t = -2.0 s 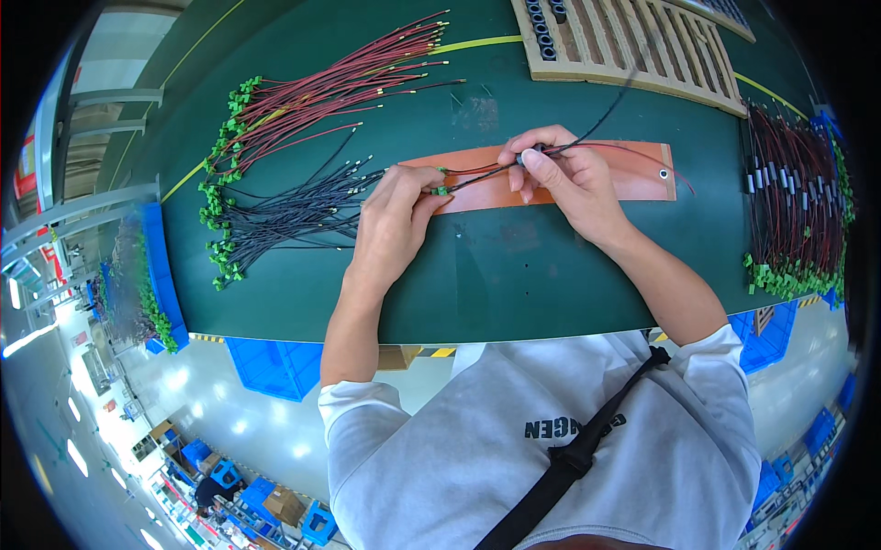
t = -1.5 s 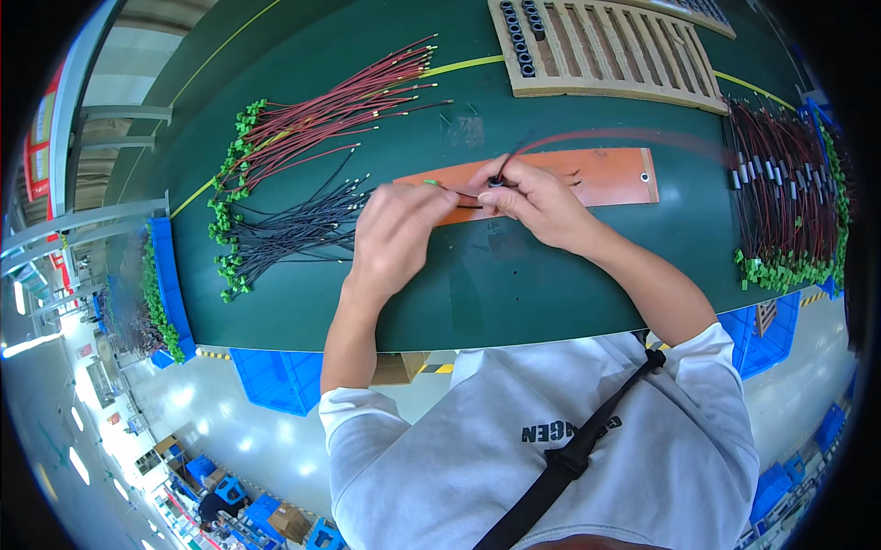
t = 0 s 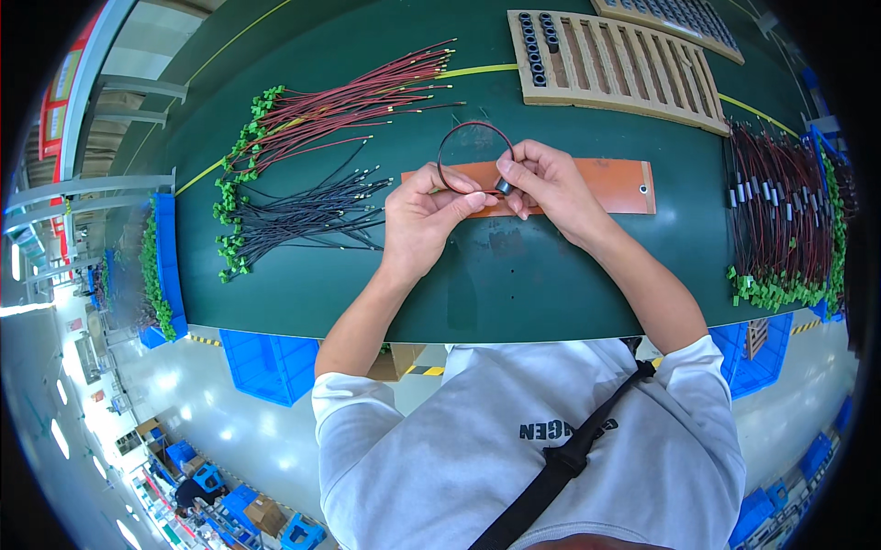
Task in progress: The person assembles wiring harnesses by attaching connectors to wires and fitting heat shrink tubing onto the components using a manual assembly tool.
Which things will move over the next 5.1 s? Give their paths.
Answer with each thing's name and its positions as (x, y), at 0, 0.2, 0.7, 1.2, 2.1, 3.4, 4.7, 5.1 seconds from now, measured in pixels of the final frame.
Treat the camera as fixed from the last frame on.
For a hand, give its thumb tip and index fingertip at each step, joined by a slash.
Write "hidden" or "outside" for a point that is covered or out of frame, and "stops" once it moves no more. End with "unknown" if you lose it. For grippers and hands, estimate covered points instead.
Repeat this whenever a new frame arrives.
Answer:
red and black wire harness with dark sleeve and green connectors: (502, 184) (504, 183) (497, 180) (498, 178) (534, 185) (555, 185) (536, 187) (560, 186)
left hand: (478, 198)/(469, 191) (483, 207)/(470, 206) (491, 198)/(496, 192) (487, 196)/(487, 192) (530, 177)/(534, 174) (548, 190)/(547, 191) (529, 192)/(525, 186) (554, 192)/(554, 168)
right hand: (501, 161)/(500, 172) (500, 159)/(504, 174) (509, 169)/(497, 164) (508, 167)/(500, 159) (612, 166)/(605, 164) (585, 172)/(587, 185) (596, 183)/(610, 192) (616, 177)/(631, 188)

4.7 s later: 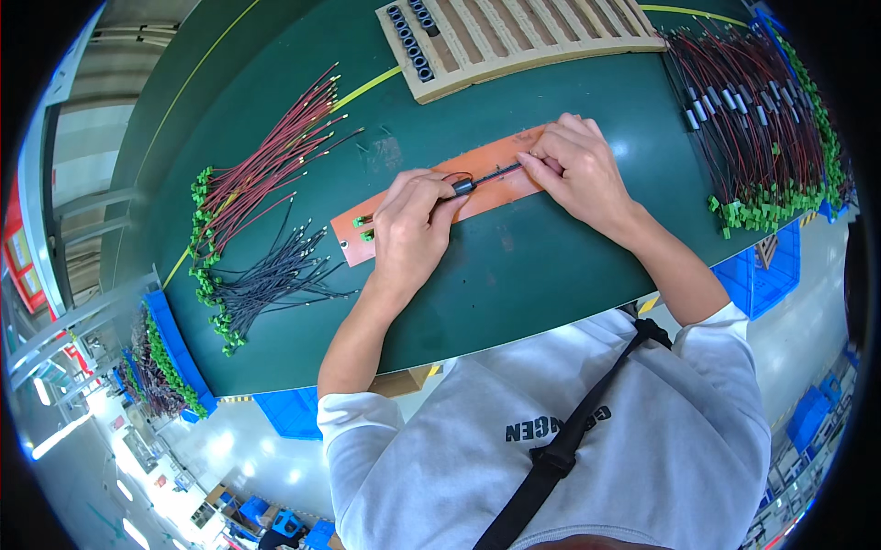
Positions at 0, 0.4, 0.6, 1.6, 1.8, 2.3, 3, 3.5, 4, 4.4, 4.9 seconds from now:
red and black wire harness with dark sleeve and green connectors: (463, 187) (487, 178) (482, 181) (548, 150) (551, 153) (511, 164) (472, 184) (477, 192) (472, 191) (475, 194) (486, 173)
left hand: (457, 194)/(450, 192) (484, 184)/(472, 162) (480, 187)/(467, 166) (546, 154)/(538, 166) (545, 157)/(533, 173) (490, 166)/(490, 147) (470, 194)/(480, 173) (484, 206)/(489, 177) (478, 211)/(485, 174) (473, 203)/(486, 172) (453, 187)/(449, 185)
right hand: (527, 158)/(546, 163) (547, 144)/(568, 151) (562, 142)/(581, 155) (553, 138)/(575, 150) (554, 138)/(575, 152) (554, 131)/(577, 145) (547, 126)/(575, 138) (550, 128)/(577, 142) (546, 136)/(571, 146) (542, 137)/(563, 144) (515, 178)/(503, 118)

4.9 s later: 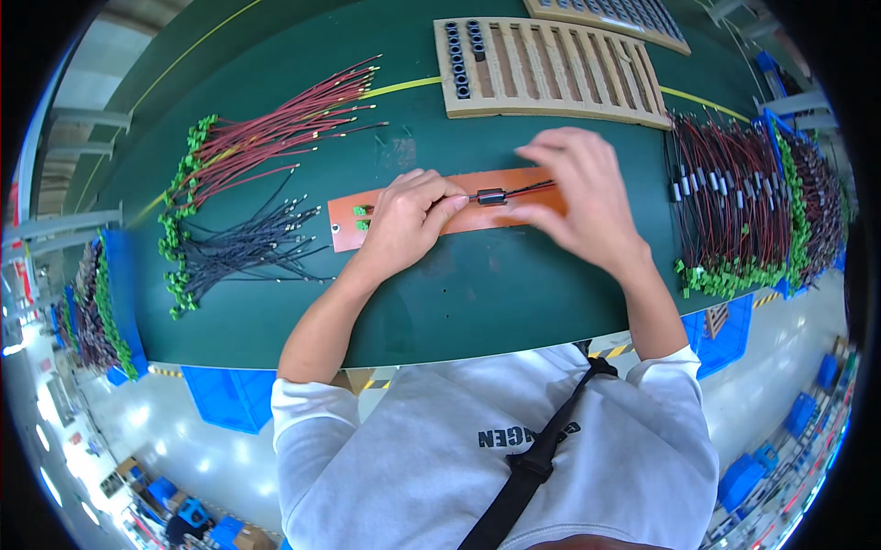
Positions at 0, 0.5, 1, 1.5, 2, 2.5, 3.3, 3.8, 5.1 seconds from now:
red and black wire harness with dark sleeve and green connectors: (491, 197) (484, 197) (465, 164) (654, 210) (774, 188) hidden hidden hidden hidden
dark cylindrical sleeve: hidden hidden hidden hidden hidden hidden (487, 66) (495, 47) (506, 42)
left hand: (459, 200)/(454, 198) (460, 197)/(459, 204) (427, 187)/(431, 179) (510, 300)/(525, 283) (504, 304)/(519, 298) (496, 310)/(513, 294) (253, 176)/(258, 159) (222, 267)/(223, 254) (94, 238)/(93, 230)
right hand: (521, 206)/(530, 151) (488, 205)/(487, 186) (491, 196)/(496, 166) (644, 216)/(624, 191) (747, 192)/(763, 187) (502, 122)/(505, 110) (476, 79)/(486, 57) (484, 49)/(503, 47) (504, 32)/(511, 31)

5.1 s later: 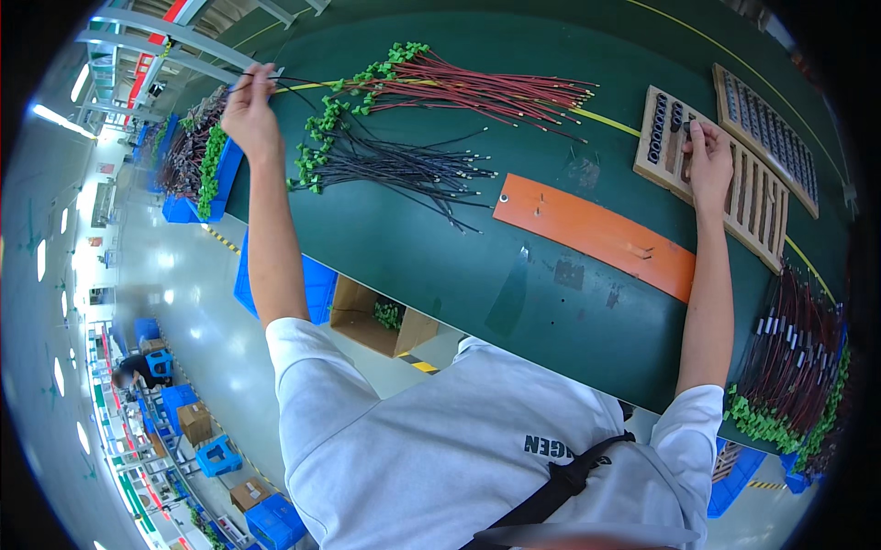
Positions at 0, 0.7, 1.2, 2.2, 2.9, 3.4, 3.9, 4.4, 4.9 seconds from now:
red and black wire pair with green connectors: (296, 91) (537, 96) (620, 195) (621, 202) (581, 204) (569, 206) (568, 205) (626, 209) (649, 247)
dark cylindrical sleeve: (690, 131) (697, 134) (715, 234) (709, 237) (667, 239) (668, 244) (667, 243) (694, 239) (623, 237)
single red wire with green connector: hidden (363, 168) (466, 156) (466, 156) (466, 156) (467, 196) (456, 80) hidden hidden
left hand: (262, 72)/(262, 65) (534, 103)/(531, 97) (631, 209)/(635, 204) (633, 205)/(634, 202) (648, 231)/(657, 204) (456, 136)/(447, 119) (446, 88)/(452, 75) (598, 201)/(594, 195) (584, 229)/(586, 225)
right hand: (693, 122)/(696, 124) (702, 134)/(693, 127) (727, 245)/(721, 221) (720, 245)/(716, 223) (685, 243)/(668, 210) (688, 243)/(665, 218) (687, 239)/(664, 218) (707, 237)/(694, 206) (621, 242)/(606, 221)

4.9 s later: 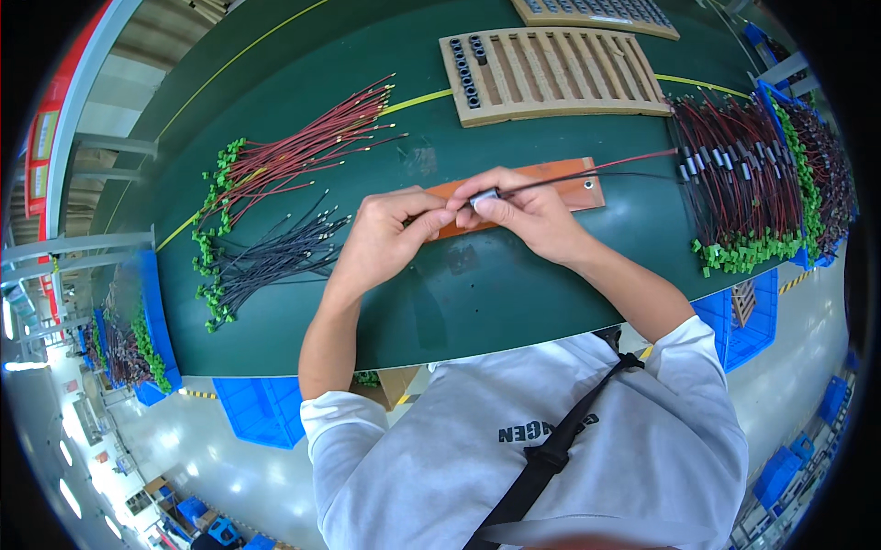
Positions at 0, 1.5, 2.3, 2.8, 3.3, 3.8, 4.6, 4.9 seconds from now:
red and black wire pair with green connectors: (516, 188) (492, 186) (493, 187) (492, 188) (492, 189) (482, 191) (400, 193) (406, 163)
dark cylindrical sleeve: (483, 198) (469, 195) (471, 193) (470, 193) (470, 195) (459, 206) (452, 212) (452, 225)
left hand: (446, 215)/(448, 209) (387, 224)/(385, 213) (387, 223)/(388, 211) (397, 238)/(388, 221) (398, 236)/(395, 219) (399, 228)/(402, 200) (317, 206)/(324, 185) (391, 221)/(391, 213)
right hand: (482, 204)/(459, 195) (465, 194)/(447, 197) (461, 196)/(446, 195) (462, 196)/(447, 196) (462, 200)/(447, 198) (444, 219)/(437, 213) (446, 213)/(445, 221) (446, 208)/(440, 205)

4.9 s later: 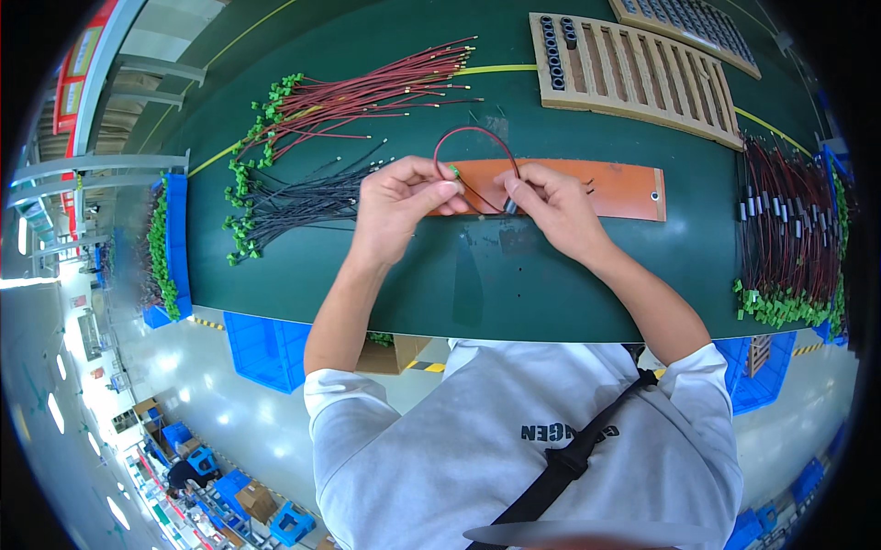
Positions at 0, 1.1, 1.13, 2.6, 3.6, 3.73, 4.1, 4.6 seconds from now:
red and black wire pair with green connectors: (476, 129) (494, 144) (495, 143) (498, 147) (561, 185) (562, 191) stops
dark cylindrical sleeve: (511, 203) (516, 187) (516, 187) (507, 188) (530, 183) (525, 194) stops
left hand: (450, 185)/(452, 178) (478, 201)/(466, 194) (482, 205)/(471, 200) (497, 200)/(487, 191) (568, 194)/(570, 196) (561, 196)/(563, 199) stops
right hand: (509, 184)/(502, 180) (524, 162)/(508, 172) (523, 162)/(508, 172) (513, 179)/(507, 177) (601, 182)/(590, 172) (597, 178)/(587, 172) (594, 180)/(589, 179) (591, 186)/(591, 188)

